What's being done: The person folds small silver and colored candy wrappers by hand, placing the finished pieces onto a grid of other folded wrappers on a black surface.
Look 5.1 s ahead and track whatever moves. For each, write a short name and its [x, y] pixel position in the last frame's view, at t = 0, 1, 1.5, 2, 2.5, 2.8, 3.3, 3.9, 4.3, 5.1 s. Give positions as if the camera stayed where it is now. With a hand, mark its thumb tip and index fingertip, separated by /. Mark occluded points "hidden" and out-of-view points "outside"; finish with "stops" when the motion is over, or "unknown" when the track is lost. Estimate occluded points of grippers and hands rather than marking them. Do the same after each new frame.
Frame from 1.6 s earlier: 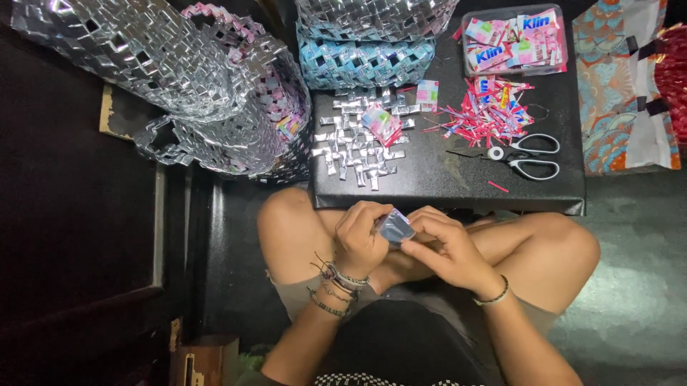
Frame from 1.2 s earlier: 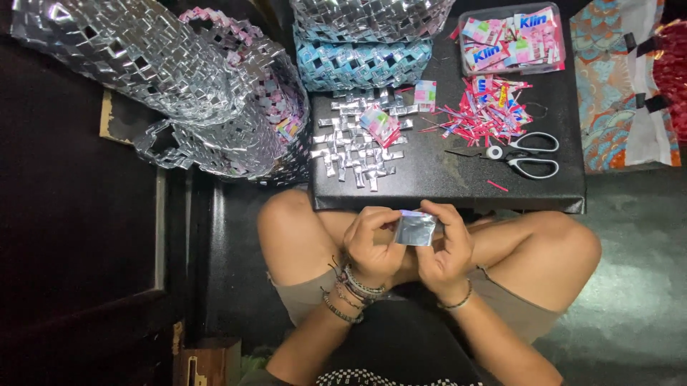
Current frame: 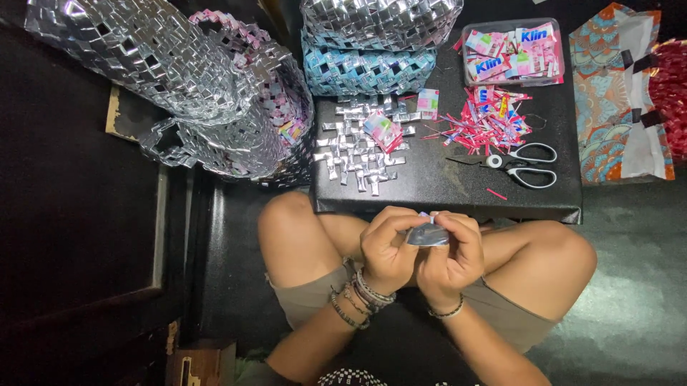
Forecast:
silver foil wrapper with pink printed inside: [427, 233] [423, 254] [421, 239] [407, 220] [409, 214] [411, 211] [413, 215] [421, 218] [420, 222] [414, 222]
left hand: [421, 219]/[429, 221] [418, 265]/[397, 247] [414, 234]/[397, 241] [414, 219]/[411, 212] [413, 215]/[411, 208] [411, 211]/[413, 210] [407, 209]/[409, 210] [419, 218]/[415, 221] [408, 214]/[408, 217] [415, 226]/[416, 223]
right hand: [437, 225]/[437, 219] [437, 272]/[456, 265] [433, 240]/[439, 250] [416, 221]/[427, 232] [407, 220]/[410, 217] [411, 214]/[411, 214] [423, 212]/[420, 222] [426, 215]/[424, 223] [432, 217]/[425, 220] [423, 229]/[432, 208]

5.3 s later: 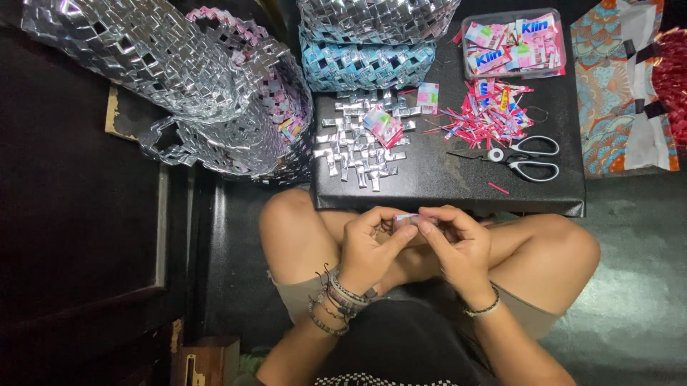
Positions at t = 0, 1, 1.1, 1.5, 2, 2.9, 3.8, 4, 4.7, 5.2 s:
silver foil wrapper with pink printed inside: [412, 220] [423, 237] [424, 238] [425, 240] [421, 240] [429, 239] [418, 223] [419, 221] [425, 214] [418, 223]
left hand: [418, 230]/[412, 221] [406, 234]/[410, 231] [406, 234]/[410, 232] [405, 240]/[407, 241] [397, 240]/[406, 247] [414, 234]/[412, 256] [404, 219]/[404, 245] [404, 219]/[404, 246] [408, 227]/[412, 244] [407, 223]/[415, 247]
right hand: [416, 226]/[419, 212] [443, 237]/[438, 234] [446, 238]/[441, 237] [448, 238]/[445, 242] [443, 239]/[443, 246] [441, 236]/[439, 244] [426, 209]/[427, 223] [428, 206]/[427, 220] [413, 215]/[411, 225] [410, 217]/[412, 235]

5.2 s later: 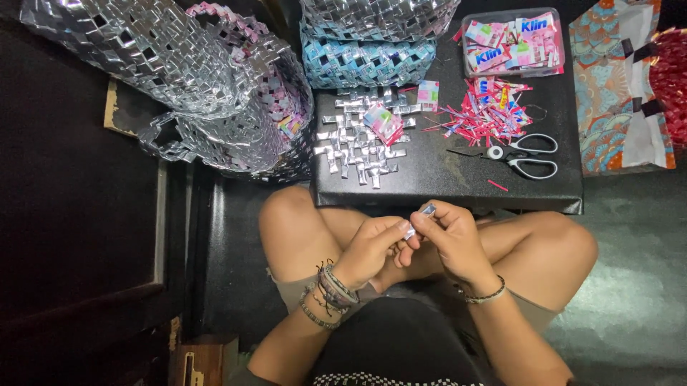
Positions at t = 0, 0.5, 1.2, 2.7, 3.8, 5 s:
silver foil wrapper with pink printed inside: [418, 221] [418, 228] [407, 228] [389, 205] [382, 202] [390, 206]
left hand: [407, 221]/[414, 245] [413, 235]/[409, 260] [392, 229]/[389, 250] [391, 212]/[396, 223] [381, 208]/[385, 218] [389, 212]/[388, 223]
right hand: [410, 215]/[412, 233] [425, 210]/[424, 237] [419, 235]/[409, 220] [403, 221]/[399, 206] [393, 224]/[389, 200] [404, 221]/[399, 213]

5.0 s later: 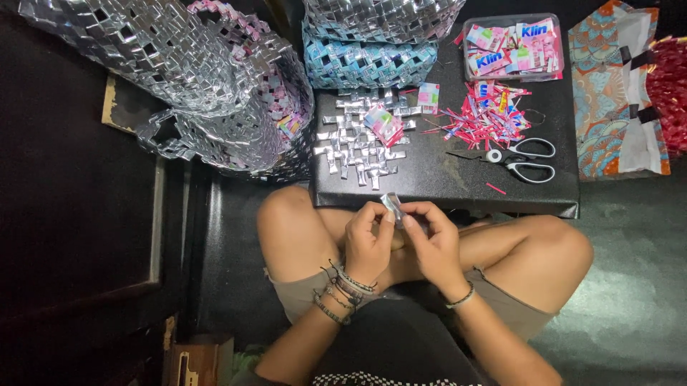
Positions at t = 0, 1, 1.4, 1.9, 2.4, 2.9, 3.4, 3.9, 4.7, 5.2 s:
silver foil wrapper with pink printed inside: [392, 207] [399, 211] [395, 214] [401, 224] [390, 220] [409, 222] [420, 220] [440, 222] [452, 228] [447, 229]
left hand: [391, 212]/[390, 223] [390, 220]/[391, 224] [390, 220]/[393, 218] [395, 221]/[394, 217] [378, 203]/[382, 204] [401, 205]/[401, 206] [411, 207]/[408, 215] [440, 212]/[438, 211] [452, 234]/[450, 225] [447, 229]/[446, 225]
right hand: [405, 222]/[400, 214] [405, 221]/[404, 227] [401, 223]/[403, 230] [413, 222]/[413, 232] [389, 242]/[398, 216] [413, 206]/[423, 207] [429, 218]/[440, 222] [441, 217]/[450, 221] [464, 219]/[462, 214] [452, 231]/[454, 215]

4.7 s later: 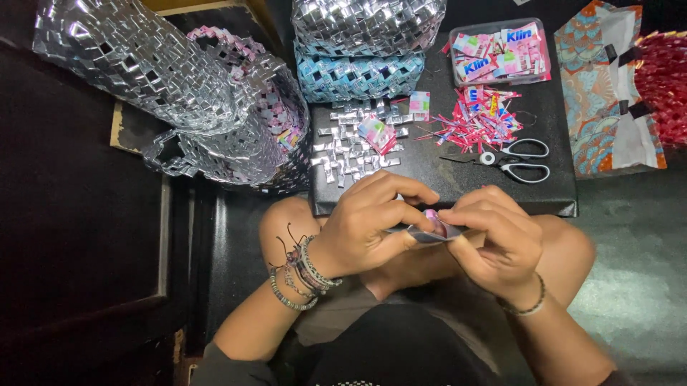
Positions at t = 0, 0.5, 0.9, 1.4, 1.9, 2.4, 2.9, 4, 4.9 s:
silver foil wrapper with pink printed inside: [434, 228] [429, 229] [434, 235] [434, 231] [440, 222] [449, 215] [456, 275] [423, 220] [422, 190]
left hand: [432, 234]/[430, 225] [426, 229]/[427, 225] [428, 245]/[422, 237] [428, 242]/[425, 234] [408, 212]/[417, 210] [418, 208]/[444, 203] [424, 280]/[428, 265] [399, 227]/[400, 227] [397, 196]/[401, 195]
right hand: [446, 219]/[443, 214] [436, 232]/[436, 216] [449, 242]/[441, 238] [440, 223]/[443, 216] [451, 216]/[473, 216] [467, 214]/[468, 212] [483, 288]/[492, 288] [442, 229]/[441, 223] [453, 185]/[446, 184]

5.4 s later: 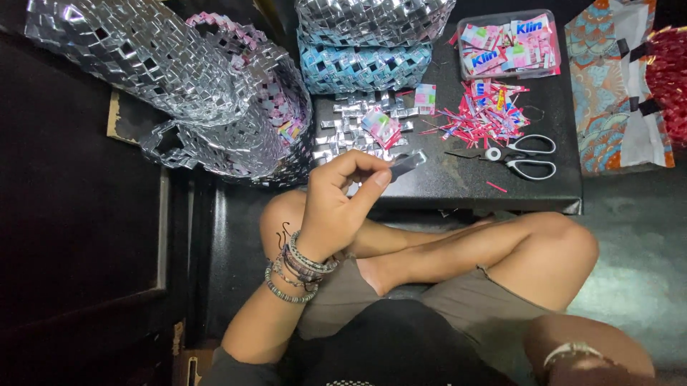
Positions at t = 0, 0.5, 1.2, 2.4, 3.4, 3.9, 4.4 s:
silver foil wrapper with pink printed inside: [404, 165] [405, 173] [407, 176] [414, 204] [415, 210] [419, 208] [417, 201]
left hand: [389, 174]/[392, 168] [392, 182]/[395, 178] [390, 190]/[393, 185] [411, 212]/[412, 192] [409, 209]/[409, 210] [407, 211]/[414, 202] [408, 201]/[410, 195]

